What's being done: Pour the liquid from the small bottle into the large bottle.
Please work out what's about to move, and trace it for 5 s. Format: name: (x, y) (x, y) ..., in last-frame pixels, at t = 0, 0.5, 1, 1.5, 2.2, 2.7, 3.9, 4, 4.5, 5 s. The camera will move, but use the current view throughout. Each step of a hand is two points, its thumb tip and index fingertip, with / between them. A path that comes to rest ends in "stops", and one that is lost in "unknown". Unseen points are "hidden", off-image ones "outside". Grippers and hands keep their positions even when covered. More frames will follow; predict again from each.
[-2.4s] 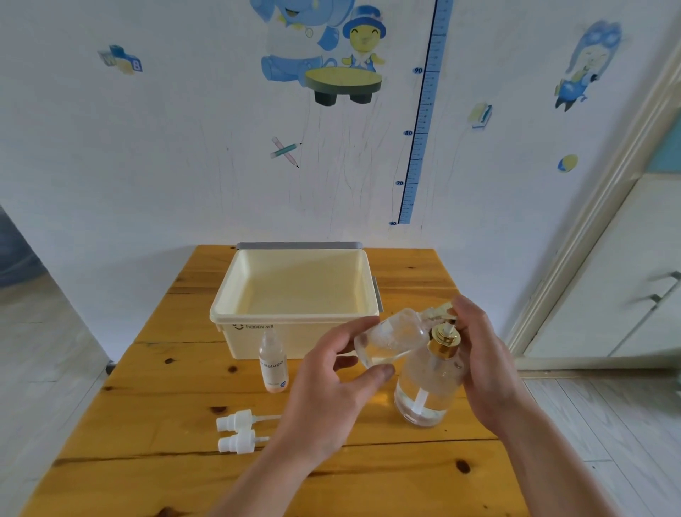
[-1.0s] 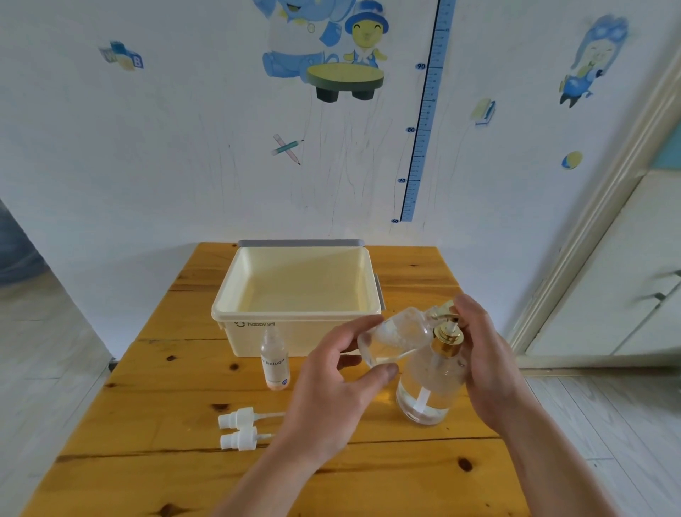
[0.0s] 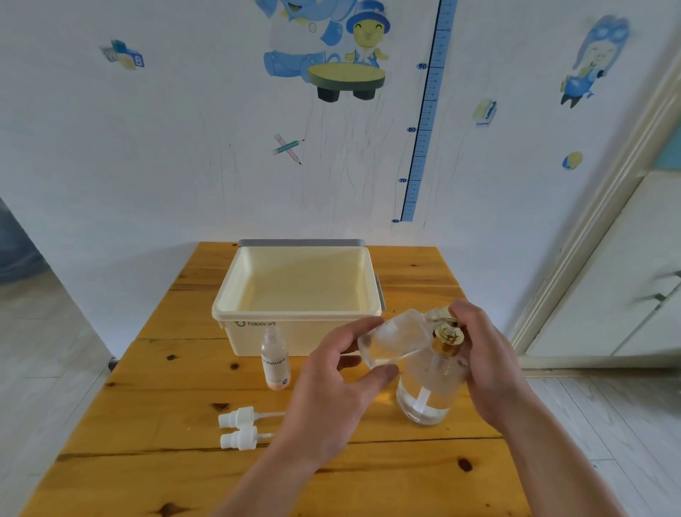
right hand: (448, 300)/(440, 321) (447, 302)/(438, 334) (427, 247)/(410, 304) (412, 275)/(406, 315) (417, 282)/(398, 292) (422, 289)/(399, 293) (420, 287)/(397, 291) (423, 285)/(398, 289) (425, 296)/(399, 291) (423, 296)/(395, 294)

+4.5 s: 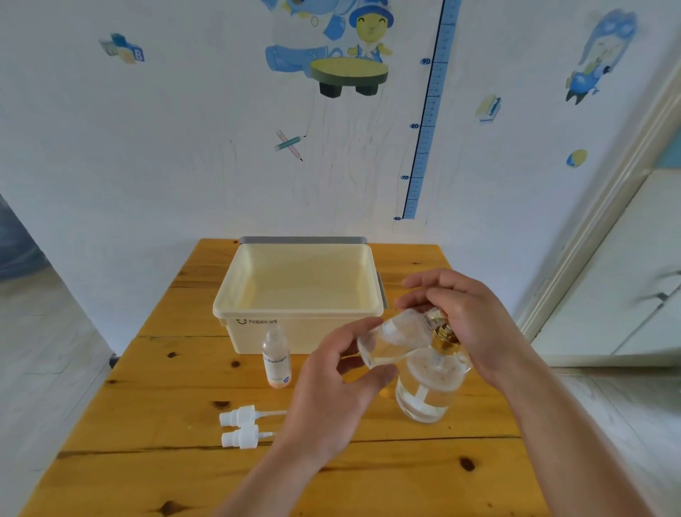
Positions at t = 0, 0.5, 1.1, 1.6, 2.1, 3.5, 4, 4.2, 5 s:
right hand: (428, 294)/(402, 289) (426, 295)/(398, 292) (423, 292)/(397, 294) (429, 297)/(399, 294) (434, 304)/(401, 300) (429, 303)/(401, 317) (434, 305)/(407, 318) stops

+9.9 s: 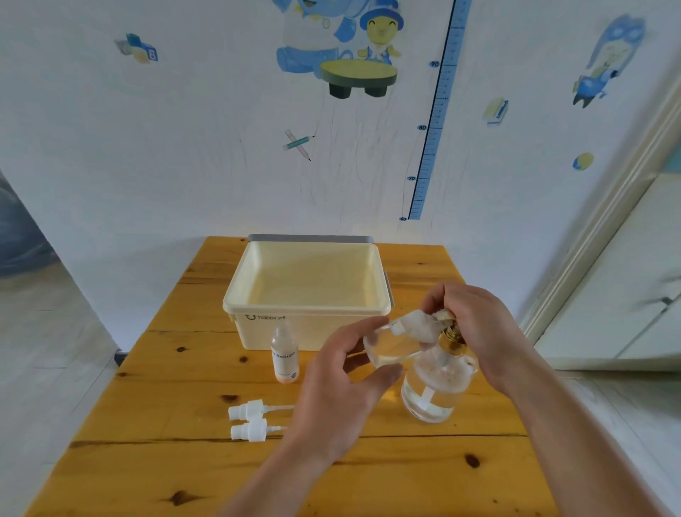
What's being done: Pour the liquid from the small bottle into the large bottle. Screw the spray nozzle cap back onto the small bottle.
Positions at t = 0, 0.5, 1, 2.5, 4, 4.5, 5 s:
small clear bottle: (402, 337) (402, 337) (406, 339) (377, 350) (342, 388) stops
white spray nozzle cap: (250, 410) (250, 410) (250, 410) (250, 410) (246, 410) (249, 402) (266, 364)
left hand: (400, 369)/(391, 319) (401, 369)/(391, 319) (404, 370)/(394, 323) (390, 373)/(379, 337) (265, 404)/(267, 387) (265, 395)/(269, 387) (285, 375)/(281, 358)
right hand: (444, 306)/(420, 318) (441, 308)/(423, 321) (444, 302)/(415, 312) (436, 253)/(423, 269) (325, 402)/(338, 368) (323, 405)/(340, 368) (324, 406)/(334, 373)

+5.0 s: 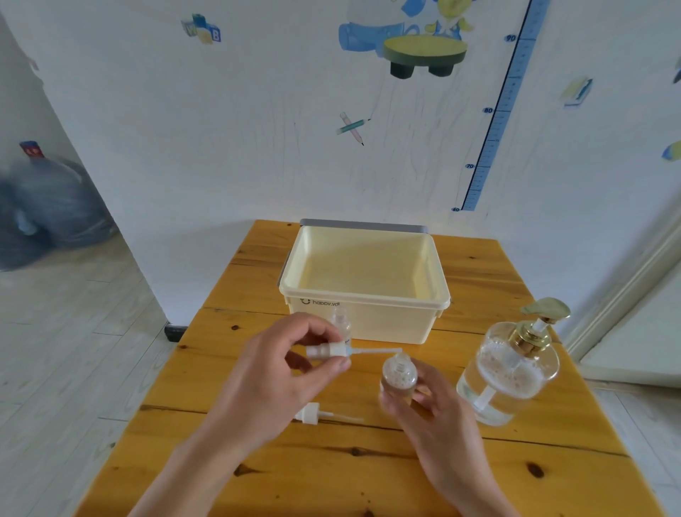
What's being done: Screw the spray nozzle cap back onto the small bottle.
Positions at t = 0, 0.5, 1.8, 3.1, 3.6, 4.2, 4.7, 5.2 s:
white spray nozzle cap: (334, 350) (372, 345) (401, 358) stops
left hand: (347, 362)/(345, 344) (389, 356)/(397, 334) (406, 369)/(415, 340) (413, 366)/(420, 335) (434, 371)/(405, 356) (416, 367)/(418, 340) (433, 371)/(431, 347) (432, 373)/(425, 339)

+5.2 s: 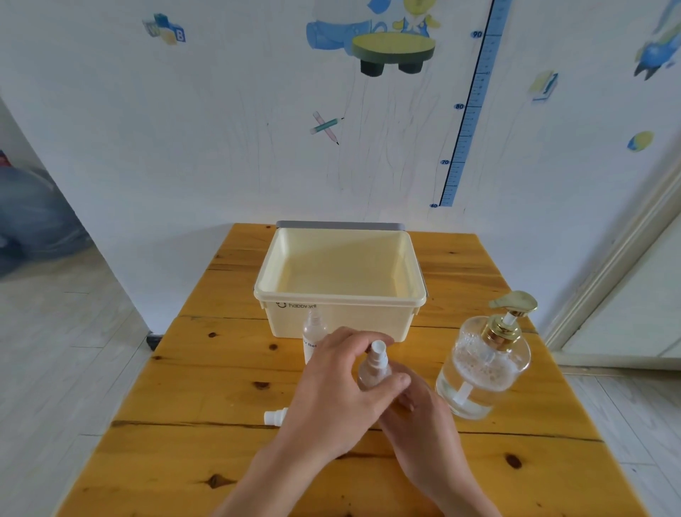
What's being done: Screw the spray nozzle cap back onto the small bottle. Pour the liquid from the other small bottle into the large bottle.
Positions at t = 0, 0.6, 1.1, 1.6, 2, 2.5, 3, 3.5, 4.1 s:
small clear bottle: (373, 374) (377, 377) (377, 376) (368, 356) (365, 353) (371, 361) (371, 361) hidden hidden
small bottle with white label: (314, 337) (314, 337) (314, 337) (314, 337) (313, 339) (328, 341) (435, 330) (458, 320) (452, 312)
white spray nozzle cap: (378, 354) (380, 353) (377, 352) (373, 328) (370, 327) (370, 325) hidden hidden hidden
left hand: (407, 371)/(399, 338) (392, 362)/(395, 341) (391, 361)/(387, 329) (319, 350)/(294, 313) (332, 350)/(314, 322) (338, 366)/(339, 330) (422, 361)/(418, 322) (447, 351)/(440, 304) (442, 351)/(436, 304)
right hand: (364, 395)/(364, 363) (364, 395)/(363, 369) (361, 391)/(362, 365) (356, 365)/(366, 338) (353, 378)/(379, 329) (483, 378)/(467, 344) (547, 279)/(472, 291) (528, 287)/(475, 313) (508, 286)/(502, 328)

